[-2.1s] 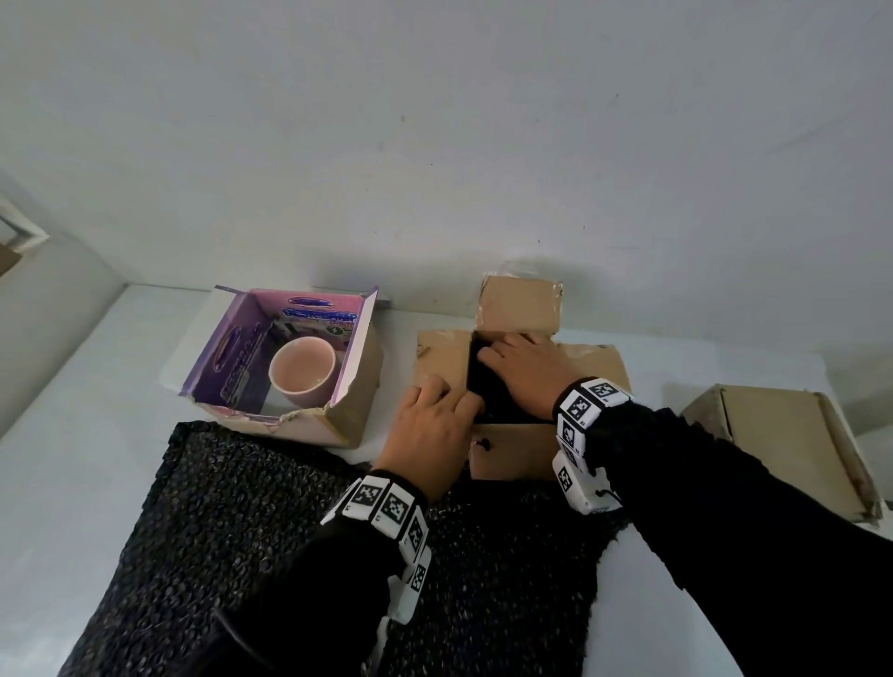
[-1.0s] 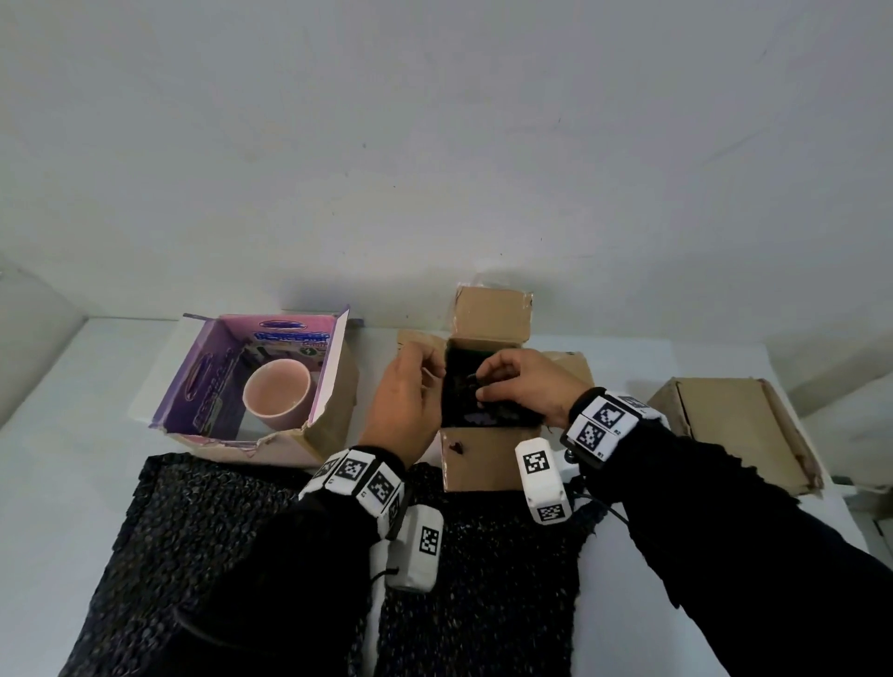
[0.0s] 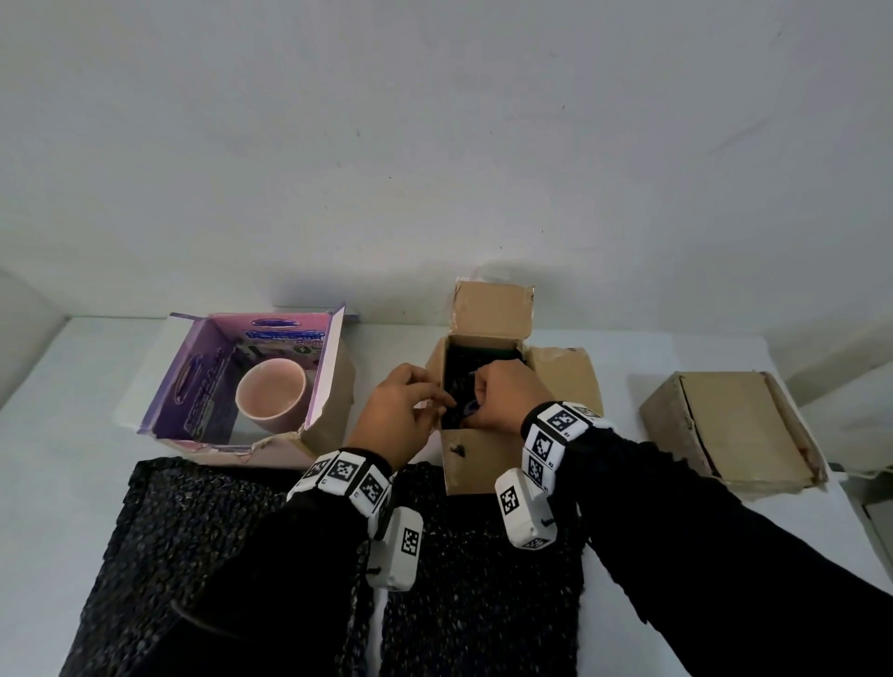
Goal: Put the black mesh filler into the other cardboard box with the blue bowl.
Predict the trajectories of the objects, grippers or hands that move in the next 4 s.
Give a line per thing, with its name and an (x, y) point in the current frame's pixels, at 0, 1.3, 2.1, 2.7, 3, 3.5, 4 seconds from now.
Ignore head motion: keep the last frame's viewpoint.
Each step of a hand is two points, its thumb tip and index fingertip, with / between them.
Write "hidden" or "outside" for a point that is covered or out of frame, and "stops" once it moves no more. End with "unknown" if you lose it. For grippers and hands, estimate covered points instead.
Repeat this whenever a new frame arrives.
black mesh filler piece: (462, 384) (468, 402) (471, 381) (470, 383) (473, 371) (490, 365) (490, 365)
left hand: (435, 408)/(449, 402) (454, 457)/(452, 430) (460, 453)/(452, 419) (468, 448)/(443, 423) (471, 451)/(461, 405) (475, 455)/(462, 422) (471, 464)/(479, 426)
right hand: (465, 419)/(479, 406) (473, 410)/(451, 396) (495, 399)/(460, 376) (491, 398)/(460, 373) (511, 399)/(501, 380) (523, 419)/(525, 415) (500, 487)/(520, 462)

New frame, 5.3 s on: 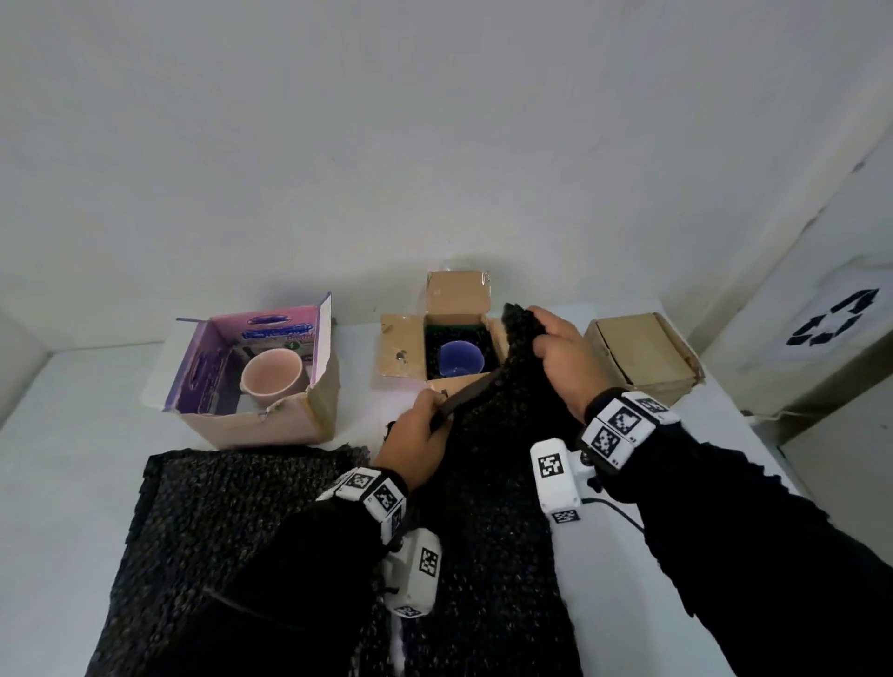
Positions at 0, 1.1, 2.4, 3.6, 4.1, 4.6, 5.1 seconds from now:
black mesh filler strip: (500, 405) (471, 343) (460, 390) (442, 384) (441, 378) (425, 359) (439, 367)
left hand: (460, 417)/(447, 412) (441, 339)/(444, 326) (462, 380)/(453, 380) (444, 363)/(440, 366) (442, 366)/(442, 365) (436, 360)/(408, 330) (423, 367)/(424, 359)
right hand: (529, 347)/(508, 334) (483, 319)/(483, 336) (487, 369)/(484, 374) (490, 350)/(489, 353) (502, 349)/(493, 344) (488, 356)/(494, 357) (437, 351)/(444, 340)

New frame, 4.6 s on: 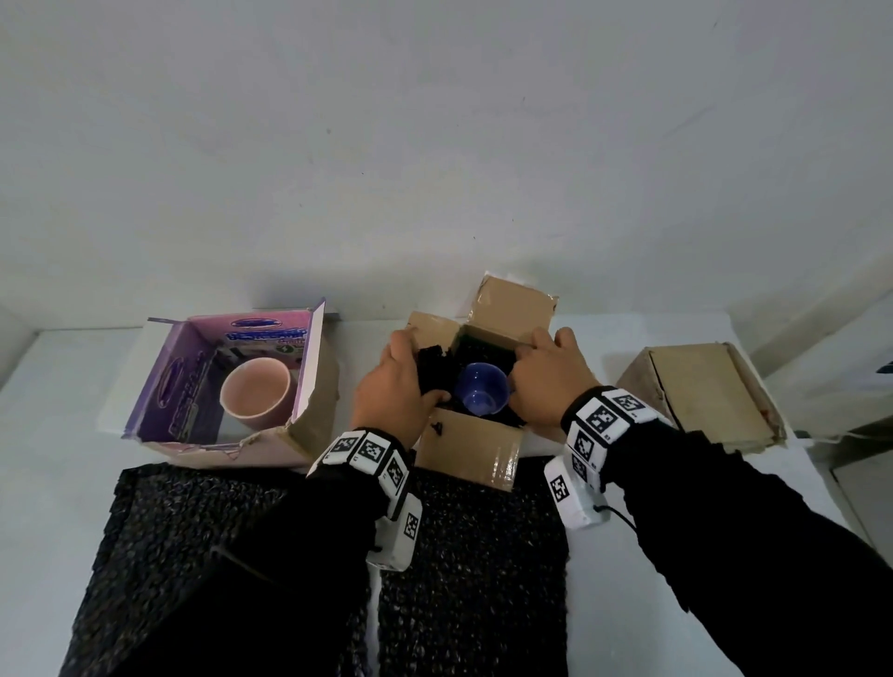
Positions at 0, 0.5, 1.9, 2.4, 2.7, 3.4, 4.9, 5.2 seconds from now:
black mesh filler strip: (437, 371) (453, 378) (458, 387) (458, 385) (460, 386) hidden hidden hidden
left hand: (447, 391)/(414, 352) (431, 396)/(432, 389) (424, 427)/(435, 412) (436, 423)/(438, 416) (439, 422)/(436, 417) (443, 436)/(446, 417) (461, 422)/(460, 401) (468, 422)/(455, 403)
right hand: (510, 388)/(518, 386) (449, 376)/(458, 364) (477, 386)/(446, 374) (466, 382)/(445, 368) (474, 377)/(449, 374) (485, 421)/(485, 421) (490, 393)/(496, 391) (526, 391)/(527, 382)

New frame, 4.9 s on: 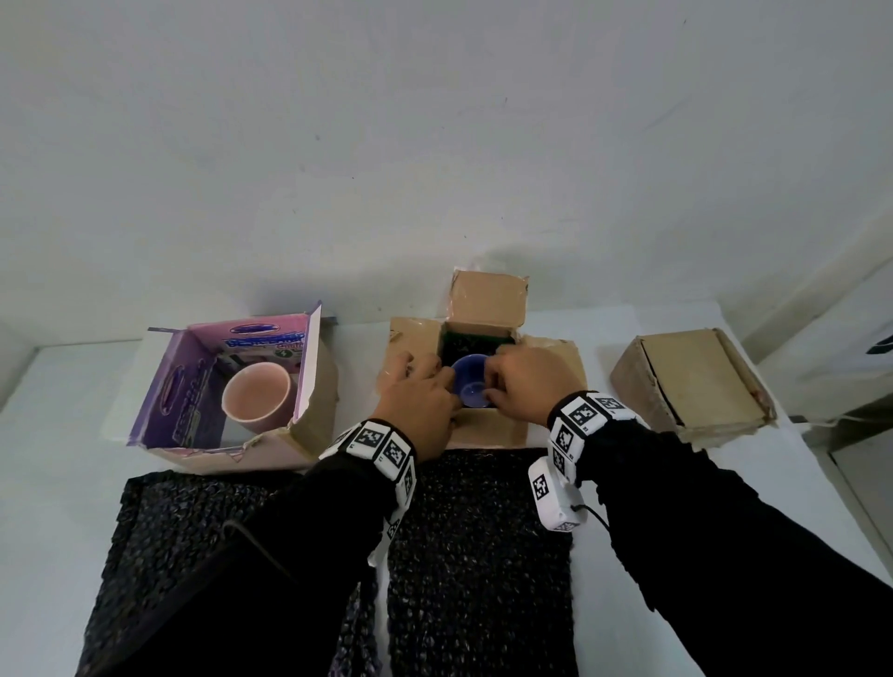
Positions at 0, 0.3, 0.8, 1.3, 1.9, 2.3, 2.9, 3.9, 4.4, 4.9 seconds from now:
open brown cardboard box: (479, 380) (480, 374) (475, 369) (477, 374) (482, 417) (482, 417) (482, 417) (482, 417) (482, 417) (480, 406)
black mesh filler sheet: (480, 563) (480, 563) (480, 563) (480, 563) (486, 601) (480, 628) (496, 338) (481, 333) (486, 332) (501, 327)
left hand: (459, 416)/(458, 397) (466, 417)/(453, 399) (467, 423)/(451, 410) (467, 414)/(456, 399) (444, 524)/(448, 505) (450, 555)/(443, 462) (408, 303)/(415, 275) (475, 414)/(445, 421) (442, 418)/(453, 414) (435, 415)/(456, 409)
right hand: (487, 387)/(493, 385) (522, 383)/(523, 375) (506, 350)/(496, 344) (495, 373)/(481, 355) (517, 534)/(513, 456) (501, 548)/(502, 533) (570, 284)/(554, 253) (486, 425)/(510, 410) (498, 432)/(509, 413) (500, 421)/(510, 417)

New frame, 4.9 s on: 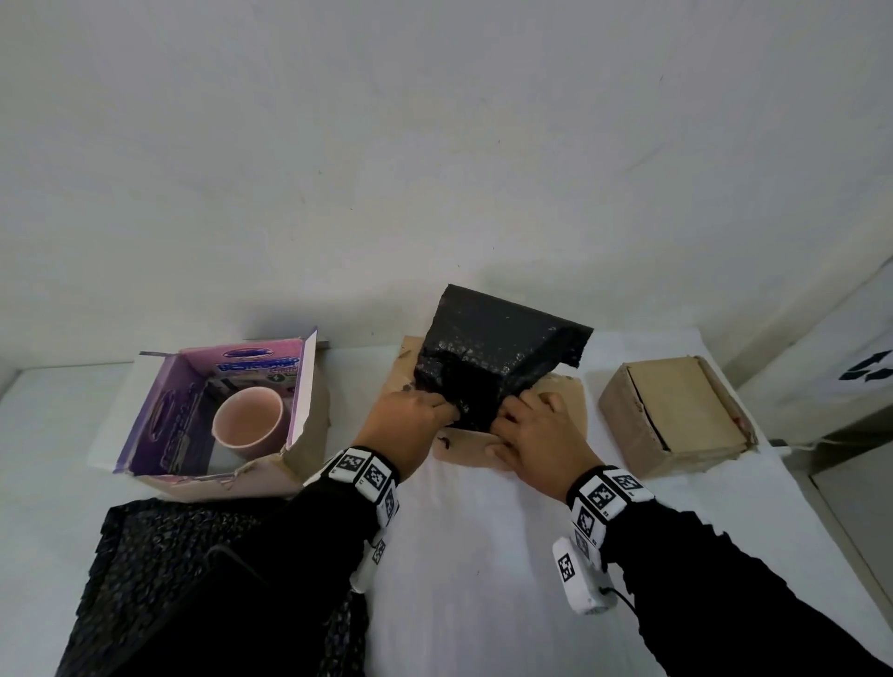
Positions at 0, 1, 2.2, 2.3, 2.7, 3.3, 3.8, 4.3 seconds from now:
open brown cardboard box: (474, 433) (478, 436) (481, 459) (476, 466) (471, 444) stops
black mesh filler sheet: (493, 353) (488, 359) (474, 382) (469, 390) (482, 371) (469, 392) (462, 418) (460, 428)
left hand: (427, 441)/(449, 434) (439, 430)/(434, 428) (443, 475)/(444, 463) (448, 481)/(449, 470) (452, 441)/(426, 423) (450, 417)/(437, 391) (436, 432)/(429, 433) (432, 419)/(431, 425)
right hand: (492, 446)/(501, 442) (501, 439)/(507, 431) (524, 353)/(535, 359) (504, 346)/(518, 366) (508, 363)/(500, 326) (502, 398)/(509, 371) (491, 423)/(466, 389) (490, 425)/(482, 416)

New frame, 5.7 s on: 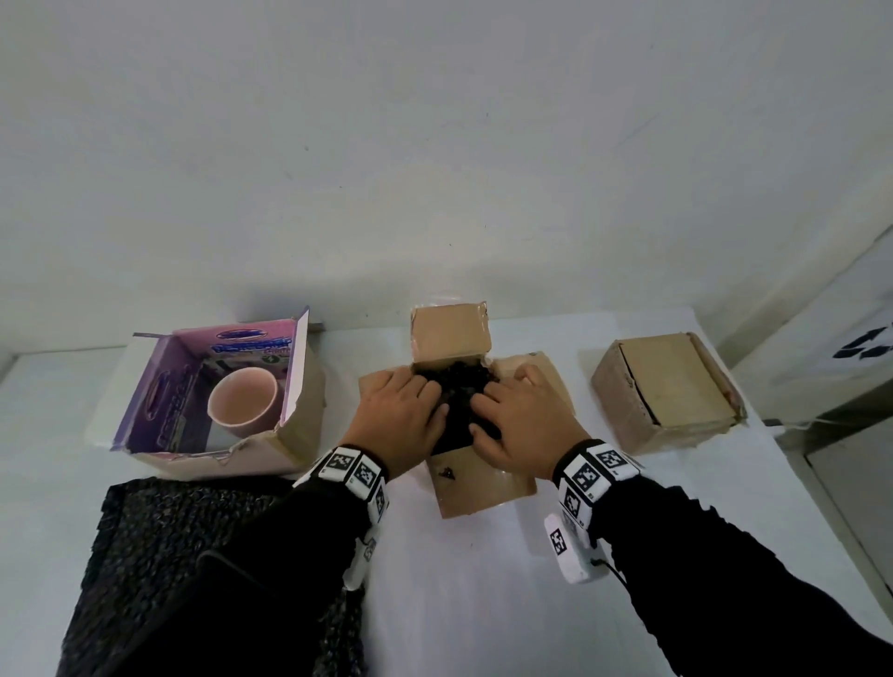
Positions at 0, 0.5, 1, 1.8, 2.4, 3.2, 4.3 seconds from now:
open brown cardboard box: (463, 419) (463, 419) (463, 419) (456, 415) (460, 419) (451, 427) (446, 429)
black mesh filler sheet: (458, 401) (459, 399) (457, 400) (445, 411) (458, 410) (450, 418) (441, 423)
left hand: (443, 407)/(427, 412) (447, 432)/(419, 435) (441, 433)/(417, 439) (456, 449)/(421, 439) (461, 443)/(425, 439) (422, 474)/(423, 470) (437, 465)/(413, 448)
right hand: (474, 424)/(489, 420) (473, 438)/(496, 426) (480, 432)/(493, 427) (452, 416)/(445, 378) (488, 441)/(506, 444) (510, 445)/(502, 436) (480, 420)/(479, 426)

